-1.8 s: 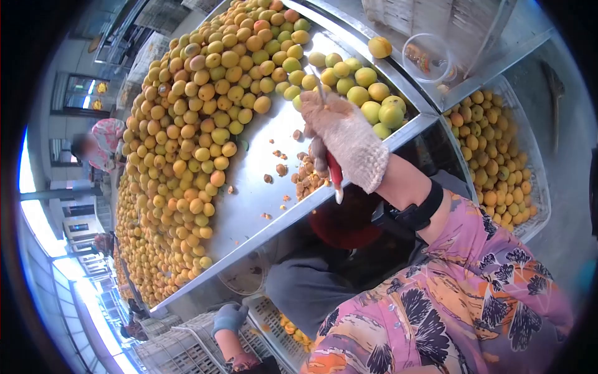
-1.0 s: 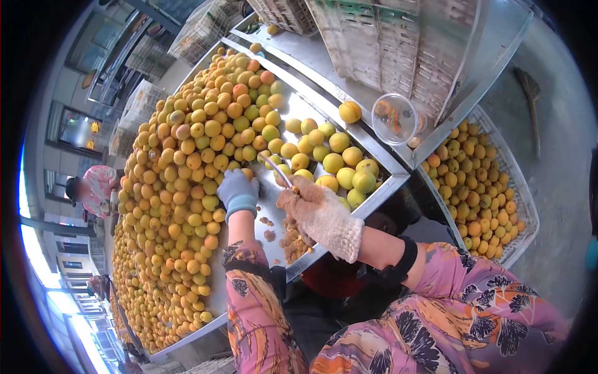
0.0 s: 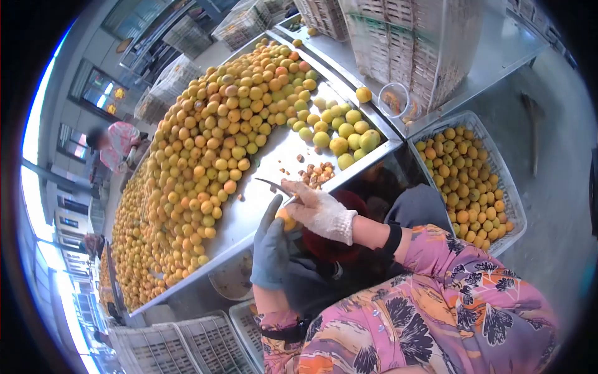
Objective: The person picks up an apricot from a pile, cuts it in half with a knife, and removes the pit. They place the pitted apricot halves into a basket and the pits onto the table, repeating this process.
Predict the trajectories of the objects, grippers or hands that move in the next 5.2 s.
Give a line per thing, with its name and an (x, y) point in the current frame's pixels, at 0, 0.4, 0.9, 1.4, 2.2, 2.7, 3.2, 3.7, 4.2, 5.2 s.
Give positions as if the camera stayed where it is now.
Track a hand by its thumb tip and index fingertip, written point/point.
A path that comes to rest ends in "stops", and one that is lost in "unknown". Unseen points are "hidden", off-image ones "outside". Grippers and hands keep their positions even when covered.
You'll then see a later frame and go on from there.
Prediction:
red-handled pitting knife: (297, 198) (301, 238) (291, 252) (288, 269) (281, 283) (278, 271) (279, 258) (289, 269) (293, 266) (312, 259)
orange apricot: (285, 219) (274, 254) (270, 271) (263, 302) (244, 285) (241, 278) (255, 264) (260, 269) (268, 267) (296, 267)
left hand: (279, 219)/(282, 201) (263, 240)/(277, 227) (254, 258)/(277, 242) (256, 282)/(266, 266) (224, 275)/(248, 247) (227, 273)/(240, 242) (253, 254)/(255, 230) (237, 258)/(262, 233) (263, 254)/(271, 231) (307, 258)/(298, 241)
right hand: (292, 209)/(286, 185) (302, 261)/(292, 218) (295, 273)/(283, 229) (287, 280)/(283, 242) (266, 305)/(282, 248) (266, 281)/(275, 240) (279, 267)/(278, 232) (279, 278)/(283, 237) (288, 275)/(285, 234) (308, 265)/(310, 251)

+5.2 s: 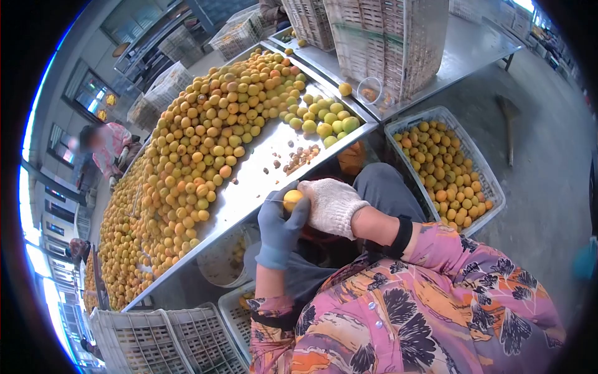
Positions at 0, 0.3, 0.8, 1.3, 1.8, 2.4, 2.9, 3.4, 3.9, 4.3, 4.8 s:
red-handled pitting knife: (306, 203) (306, 204) (311, 193) (304, 206) (293, 225) (289, 164) (279, 173) (310, 161) (314, 174) (296, 200) (309, 195)
orange apricot: (293, 200) (293, 203) (295, 192) (292, 198) (272, 210) (297, 220) (312, 227) (314, 227) (310, 224) (285, 199) (225, 263)
left hand: (302, 199)/(294, 186) (299, 202)/(292, 186) (292, 199)/(293, 178) (273, 189)/(286, 181) (252, 203)/(263, 184) (272, 197)/(304, 201) (293, 195)/(315, 201) (294, 195)/(321, 209) (290, 193)/(318, 208) (263, 188)/(286, 184) (207, 255)/(220, 251)
right hand: (303, 207)/(304, 197) (302, 210)/(305, 201) (305, 198)/(303, 183) (296, 206)/(284, 187) (296, 223)/(268, 195) (283, 130)/(257, 142) (265, 168)/(253, 179) (314, 114)/(299, 137) (318, 124)/(313, 140) (280, 199)/(278, 190) (288, 189)/(287, 183)

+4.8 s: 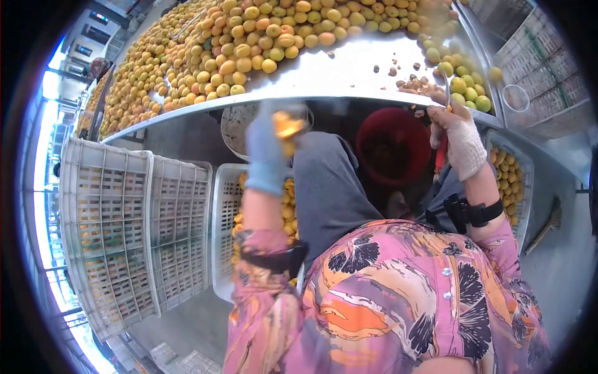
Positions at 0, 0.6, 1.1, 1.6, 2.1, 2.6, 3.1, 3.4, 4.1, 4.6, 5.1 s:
red-handled pitting knife: (445, 129) (424, 117) (444, 112) (479, 99) (418, 50) (429, 54) (426, 61) (418, 54) (444, 60) (424, 61) (417, 68)
orange apricot: (269, 65) (269, 65) (269, 65) (269, 65) (300, 56) (328, 49) (374, 64) (377, 64) (386, 64) (380, 70) (389, 76)
left hand: (270, 104)/(292, 111) (249, 232)/(249, 236) (253, 139)/(255, 137) (308, 64)/(307, 66) (334, 39)/(318, 26) (351, 34)/(350, 40) (388, 36)/(408, 45) (391, 38)/(399, 39) (413, 39)/(415, 38) (401, 42)/(404, 43) (404, 45)/(405, 49)
right hand: (433, 106)/(428, 99) (421, 86)/(412, 89) (448, 90)/(443, 92) (487, 76)/(474, 82) (410, 47)/(408, 44) (423, 51)/(416, 53) (421, 61)/(421, 50) (410, 50)/(409, 46) (432, 51)/(431, 55) (420, 66)/(423, 49) (410, 71)/(415, 51)

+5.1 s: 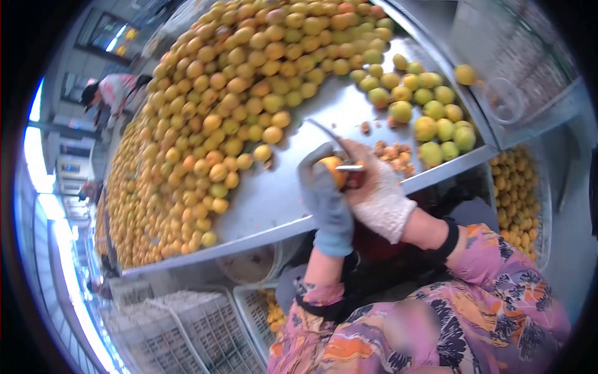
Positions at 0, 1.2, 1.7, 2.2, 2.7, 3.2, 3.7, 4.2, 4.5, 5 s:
red-handled pitting knife: (353, 170) (345, 168) (346, 173) (336, 166) (334, 177) (333, 180) (334, 182) (344, 182) (351, 185) (355, 188)
orange apricot: (331, 171) (303, 157) (303, 158) (306, 157) (303, 160) (302, 164) (304, 168) (311, 166) (321, 170) (330, 181)
left hand: (317, 166)/(326, 152) (285, 160)/(298, 133) (293, 162)/(298, 132) (307, 160)/(299, 132) (288, 160)/(310, 142) (284, 154)/(314, 140) (312, 158)/(322, 154) (318, 159)/(325, 137) (349, 168)/(337, 146) (350, 182)/(344, 158)
right hand: (346, 181)/(341, 142) (331, 174)/(348, 135) (330, 181)/(343, 146) (322, 173)/(333, 144) (322, 181)/(334, 148) (323, 184)/(334, 152) (330, 187)/(340, 151) (349, 185)/(349, 167) (356, 186)/(353, 166) (351, 195)/(344, 185)

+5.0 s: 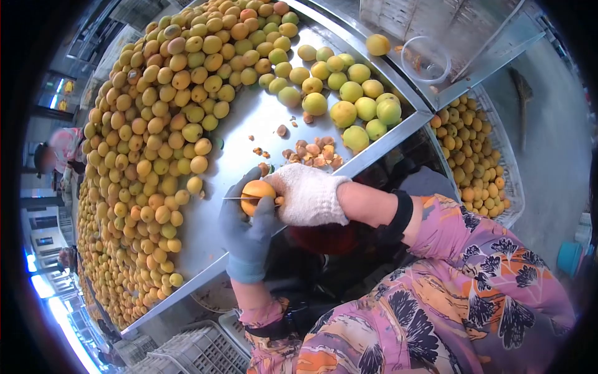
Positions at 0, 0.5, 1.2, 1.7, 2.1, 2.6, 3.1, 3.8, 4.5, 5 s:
red-handled pitting knife: (278, 200) (274, 190) (273, 176) (323, 110) (325, 112) (306, 130) (277, 161) (272, 178) (282, 206) (272, 183)
orange apricot: (258, 197) (254, 186) (239, 202) (282, 202) (297, 205) (297, 222) (251, 203) (236, 189) (246, 189) (245, 194)
left hand: (267, 198)/(256, 175) (252, 203)/(252, 189) (210, 191)/(231, 169) (243, 179)/(288, 175) (263, 175)/(293, 179) (267, 189)/(297, 191) (218, 179)/(253, 172) (209, 192)/(227, 170) (214, 188)/(243, 164) (216, 185)/(251, 176)
right hand: (274, 209)/(267, 200) (270, 193)/(253, 156) (242, 192)/(231, 171) (327, 59)/(286, 76) (317, 76)/(285, 104) (310, 74)/(296, 99) (243, 174)/(240, 161) (251, 190)/(265, 176) (249, 182)/(260, 198) (253, 190)/(259, 187)

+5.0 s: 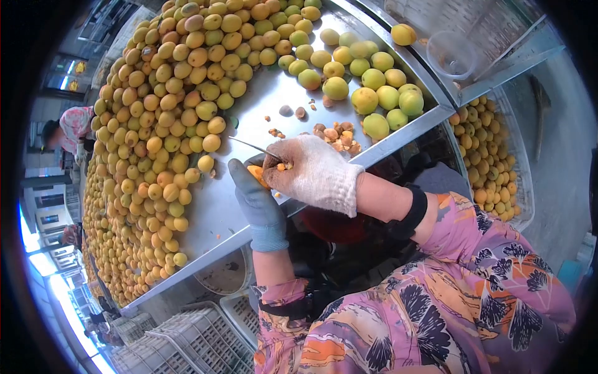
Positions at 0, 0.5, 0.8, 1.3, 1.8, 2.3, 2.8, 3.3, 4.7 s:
red-handled pitting knife: (288, 165) (289, 163) (289, 161) (312, 139) (309, 131) (298, 125) (283, 165) (268, 168) (273, 181)
orange apricot: (259, 175) (265, 170) (269, 166) (198, 241) hidden hidden hidden hidden hidden
yellow apricot: (206, 164) (206, 164) (206, 164) (206, 164) (206, 164) (214, 164) (252, 173) (251, 176) (255, 187)
left hand: (229, 164)/(266, 157) (238, 161)/(278, 154) (240, 161)/(281, 154) (183, 234)/(196, 227) (188, 209)/(185, 204) (219, 159)/(215, 156) (227, 153)/(252, 141) (217, 159)/(256, 155) (241, 173)/(248, 169)
right hand: (267, 171)/(274, 169) (273, 180)/(278, 173) (274, 176)/(280, 167) (280, 135)/(282, 127) (280, 123)/(276, 114) (280, 125)/(267, 117) (276, 176)/(263, 134) (272, 179)/(256, 131) (268, 196)/(263, 179)

